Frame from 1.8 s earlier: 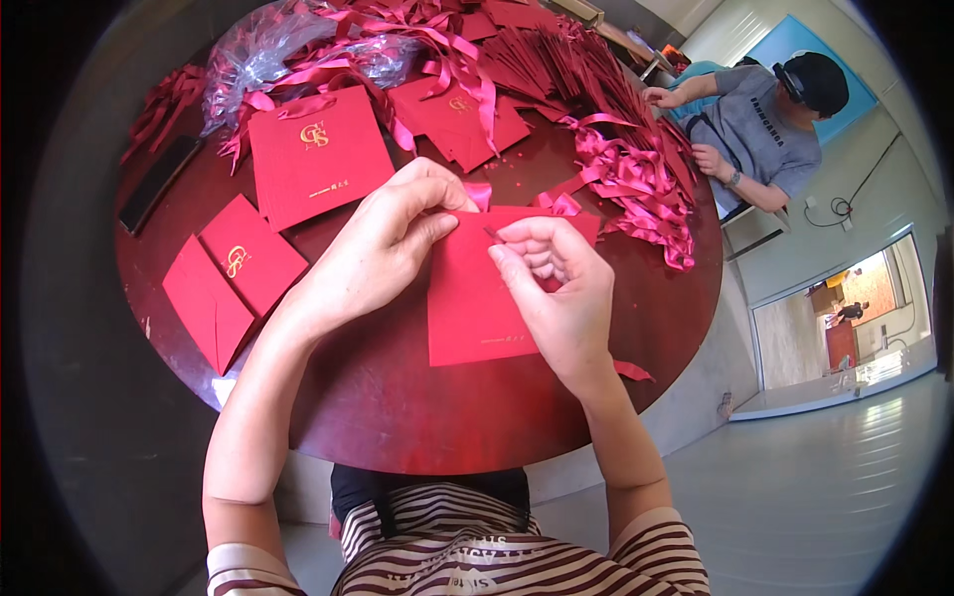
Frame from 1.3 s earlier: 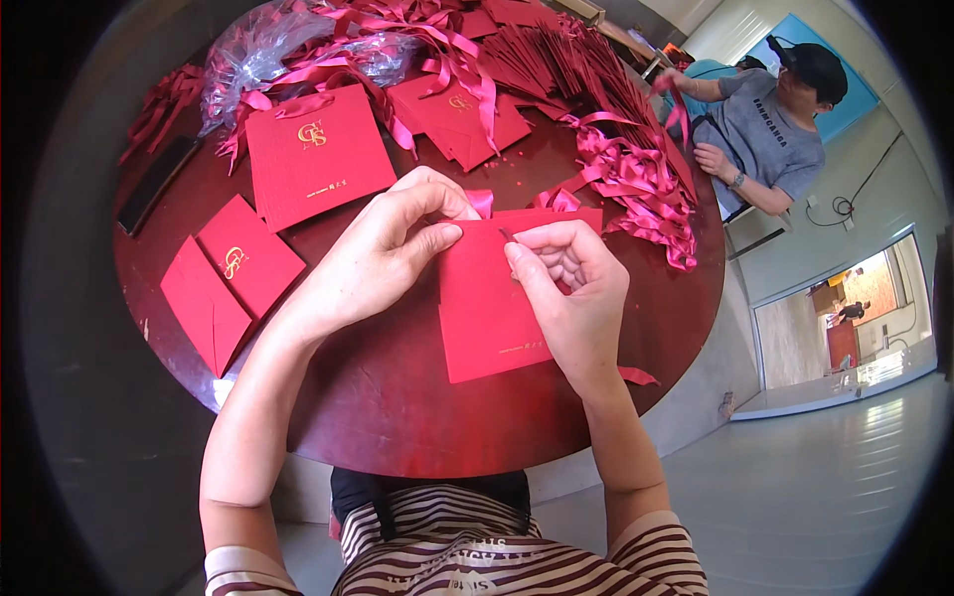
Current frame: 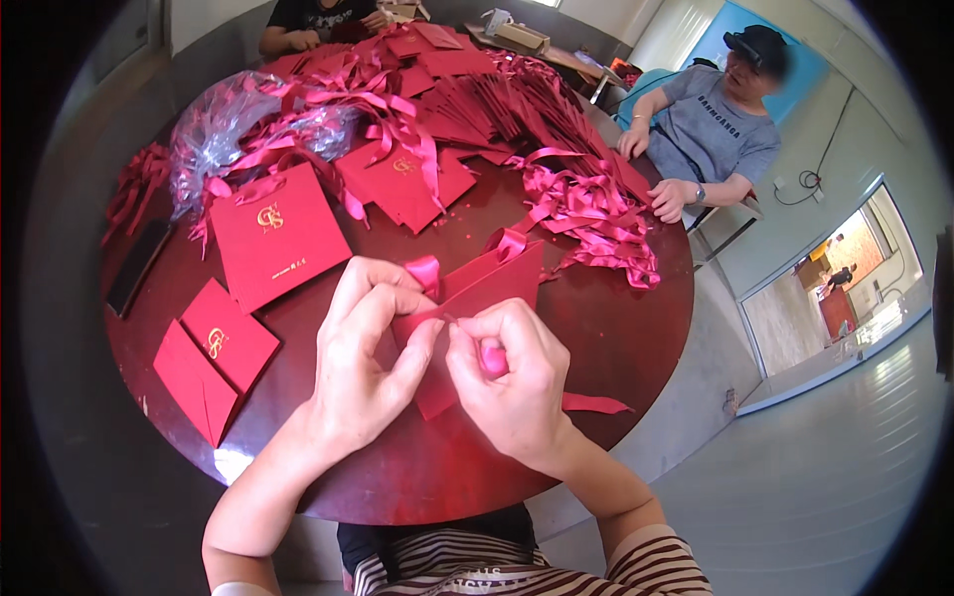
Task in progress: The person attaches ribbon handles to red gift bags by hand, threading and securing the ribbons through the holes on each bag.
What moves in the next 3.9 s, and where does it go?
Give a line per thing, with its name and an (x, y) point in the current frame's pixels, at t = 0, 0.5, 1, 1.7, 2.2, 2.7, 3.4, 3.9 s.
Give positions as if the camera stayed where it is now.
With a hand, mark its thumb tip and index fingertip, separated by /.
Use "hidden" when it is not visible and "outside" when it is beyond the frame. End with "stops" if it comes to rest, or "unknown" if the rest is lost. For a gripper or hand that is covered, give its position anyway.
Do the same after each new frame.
red paper gift bag: (455, 310) (487, 287) (448, 345) (464, 350) (469, 344) (483, 315) (488, 316) (435, 263)
pink satin ribbon: (495, 359) (483, 359) (448, 324) (515, 402) (497, 398) (449, 354) (429, 294) (395, 284)
left hand: (430, 328)/(422, 313) (428, 332)/(432, 318) (422, 322)/(427, 306) (417, 321)/(422, 308) (429, 331)/(426, 316) (426, 330)/(419, 315) (428, 332)/(420, 322) (376, 279)/(354, 265)
right hand: (460, 328)/(473, 330) (454, 331)/(470, 330) (464, 331)/(476, 296) (450, 293)/(464, 301) (442, 268)/(450, 267) (388, 173)/(387, 185) (396, 159)/(386, 167) (390, 343)/(417, 311)

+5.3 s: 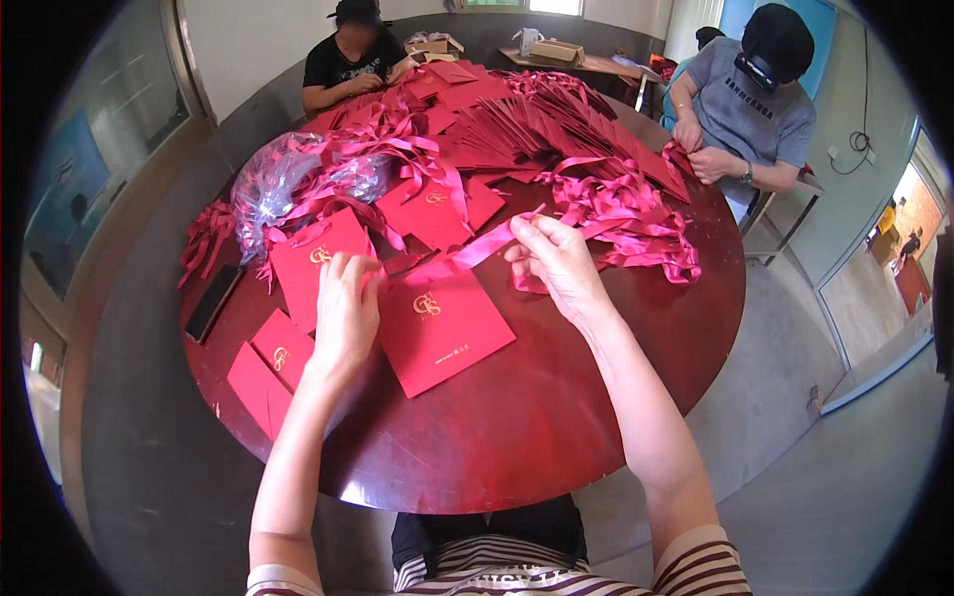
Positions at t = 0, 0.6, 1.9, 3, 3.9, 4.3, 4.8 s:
red paper gift bag: (443, 325) (447, 316) (453, 317) (473, 301) (494, 324) (505, 332) (519, 341)
pink satin ribbon: (477, 250) (467, 319) (460, 372) (485, 365) (519, 367) (517, 373) (520, 376)
left hand: (381, 278)/(372, 269) (427, 253)/(427, 245) (446, 260)/(455, 249) (464, 285)/(471, 261) (479, 291)/(494, 267) (490, 302)/(483, 265) (499, 315)/(505, 291)
right hand: (519, 224)/(509, 229) (488, 248)/(475, 258) (479, 284)/(497, 295) (494, 295)/(508, 306) (520, 285)/(531, 289) (520, 265)/(518, 256) (534, 300)/(532, 286)

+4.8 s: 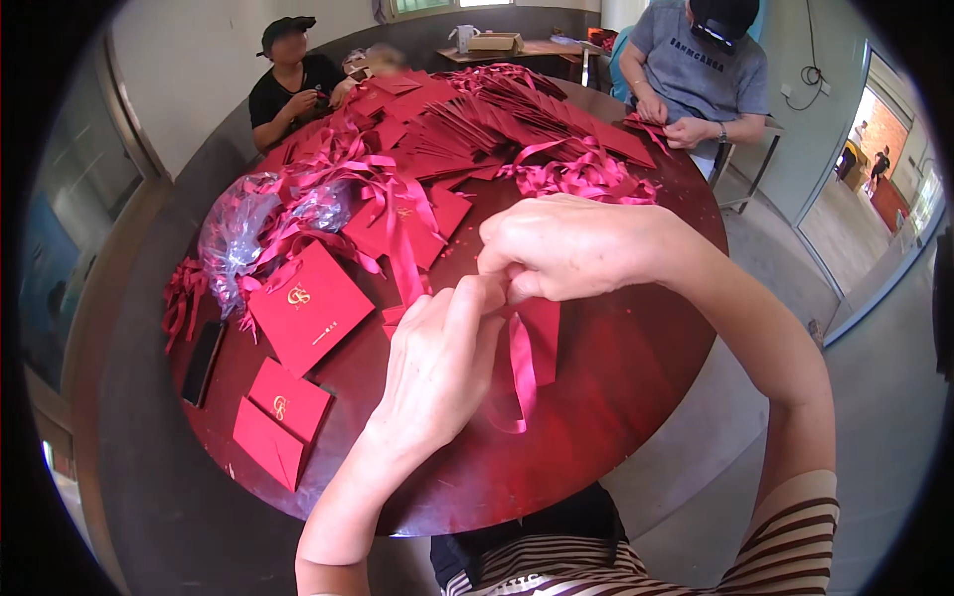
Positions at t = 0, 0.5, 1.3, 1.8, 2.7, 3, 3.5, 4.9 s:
red paper gift bag: (514, 346) (532, 355) (526, 342) (519, 346) (520, 344) (521, 348) stops
pink satin ribbon: (523, 380) (522, 380) (521, 270) (526, 265) (521, 266) (514, 288) (518, 250) (523, 239)
left hand: (489, 323)/(490, 299) (495, 326)/(505, 316) (515, 341)/(501, 316) (500, 328)/(493, 318) (500, 326)/(489, 317) (502, 326)/(488, 317) (505, 327)/(495, 316) (526, 298)/(502, 252)
right hand: (521, 301)/(516, 287) (525, 298)/(515, 304) (531, 170)/(538, 173) (512, 280)/(496, 277) (534, 223)/(545, 235) (551, 281)/(565, 304) (512, 255)/(488, 235) (527, 243)/(469, 134)

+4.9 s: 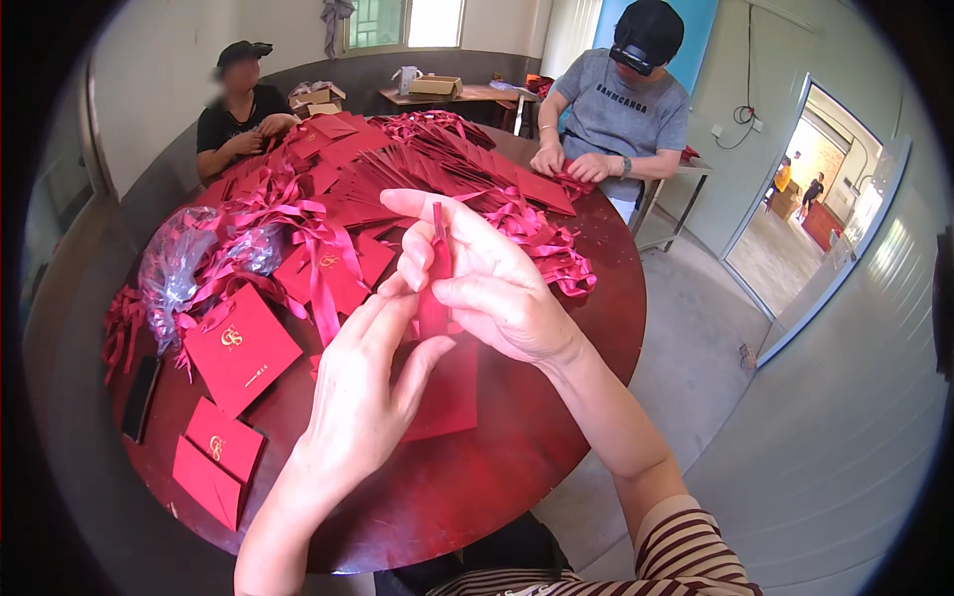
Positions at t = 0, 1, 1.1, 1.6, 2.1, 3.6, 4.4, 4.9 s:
red paper gift bag: (440, 390) (428, 404) (428, 401) (416, 402) (415, 403) (428, 415) (423, 433) (424, 433)
pink satin ribbon: (435, 291) (428, 334) (429, 331) (418, 312) (428, 318) (429, 335) (425, 358) (425, 358)
left hand: (440, 343)/(418, 302) (416, 323)/(421, 302) (417, 320)/(421, 300) (409, 290)/(416, 280) (429, 277)/(419, 275) (411, 374)/(403, 374) (401, 398)/(396, 390) (398, 401)/(395, 393)
right hand: (436, 295)/(391, 194) (430, 284)/(428, 268) (431, 287)/(428, 269) (418, 339)/(405, 320) (428, 354)/(409, 341) (431, 299)/(410, 319) (413, 334)/(403, 349) (422, 321)/(408, 343)

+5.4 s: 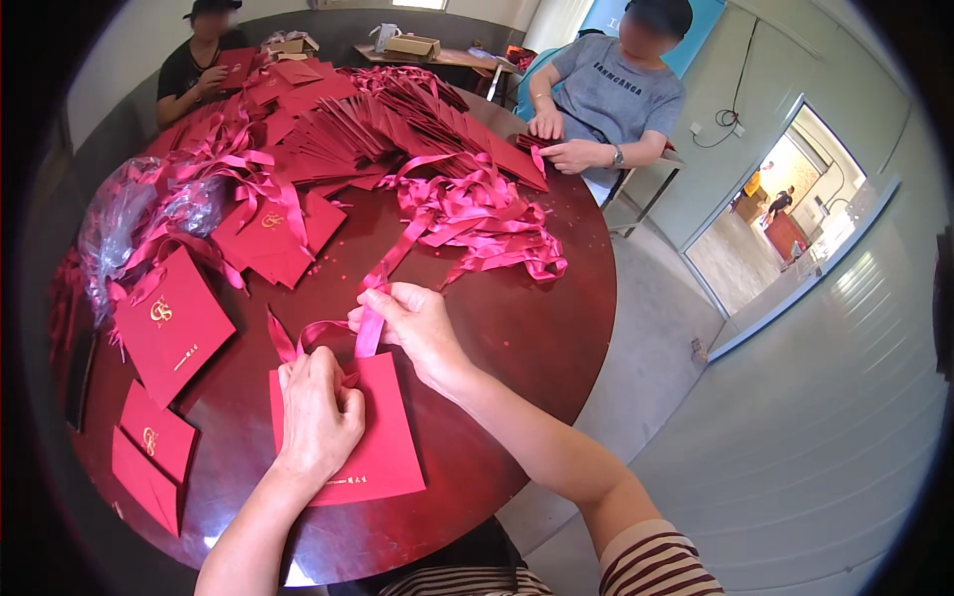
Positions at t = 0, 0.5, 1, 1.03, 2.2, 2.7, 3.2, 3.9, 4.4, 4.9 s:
red paper gift bag: (365, 429) (364, 429) (341, 423) (341, 423) (363, 435) (376, 446) (366, 443) (381, 455) stops
pink satin ribbon: (368, 335) (380, 332) (332, 365) (331, 366) (368, 384) (371, 381) (341, 380) (352, 395) stops
left hand: (338, 394)/(335, 385) (340, 391)/(336, 376) (283, 367)/(260, 342) (281, 367)/(261, 345) (321, 381)/(326, 364) (333, 395)/(337, 375) (323, 393)/(301, 343) (338, 405)/(326, 358) (342, 408)/(331, 361) (338, 406)/(333, 372)
right hand: (371, 290)/(361, 299) (377, 291)/(371, 296) (370, 292)/(374, 276) (356, 306)/(353, 296) (305, 345)/(312, 344) (317, 325)/(331, 320) (315, 340)/(347, 357) (311, 294)/(304, 293) (320, 283)/(309, 290) (327, 291)/(327, 293)

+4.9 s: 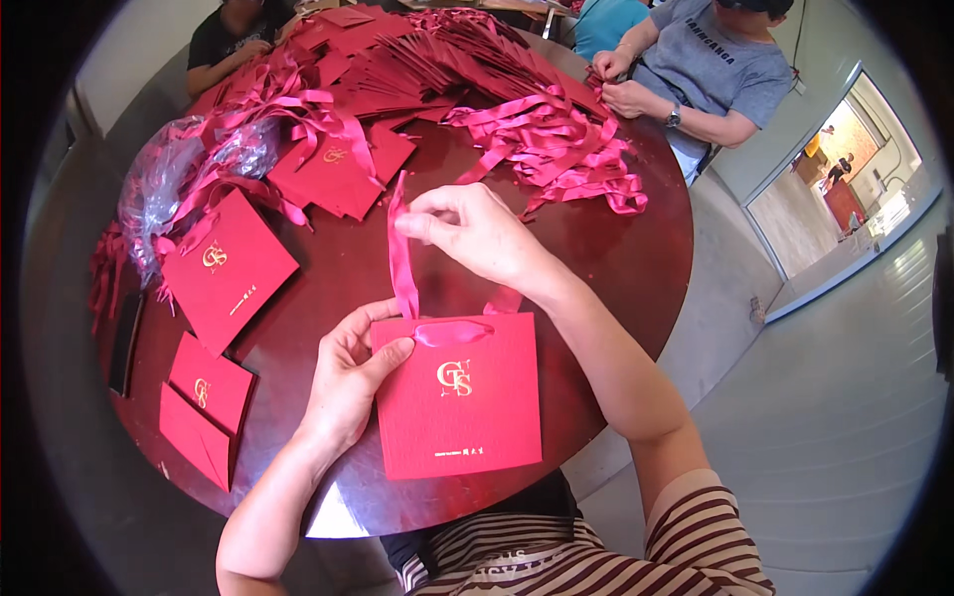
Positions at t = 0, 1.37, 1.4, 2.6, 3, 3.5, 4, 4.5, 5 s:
red paper gift bag: (458, 395) (426, 378) (426, 377) (393, 341) (411, 345) (421, 350) (426, 355) (406, 353) (415, 354)
pink satin ribbon: (432, 332) (412, 317) (412, 316) (367, 291) (384, 290) stops
left hand: (411, 342)/(406, 306) (382, 321)/(381, 294) (383, 321)/(381, 294) (318, 304)/(311, 274) (350, 306)/(354, 279) (357, 311)/(362, 289) (359, 309)/(365, 285) (342, 307)/(350, 278) (357, 306)/(361, 283)
right hand: (402, 219)/(399, 223) (420, 318)/(437, 302) (420, 319)/(436, 303) (411, 224)/(413, 253) (407, 235)/(414, 246) (420, 235)/(434, 238) (421, 232)/(435, 235) (394, 236)/(395, 269) (403, 238)/(410, 264)

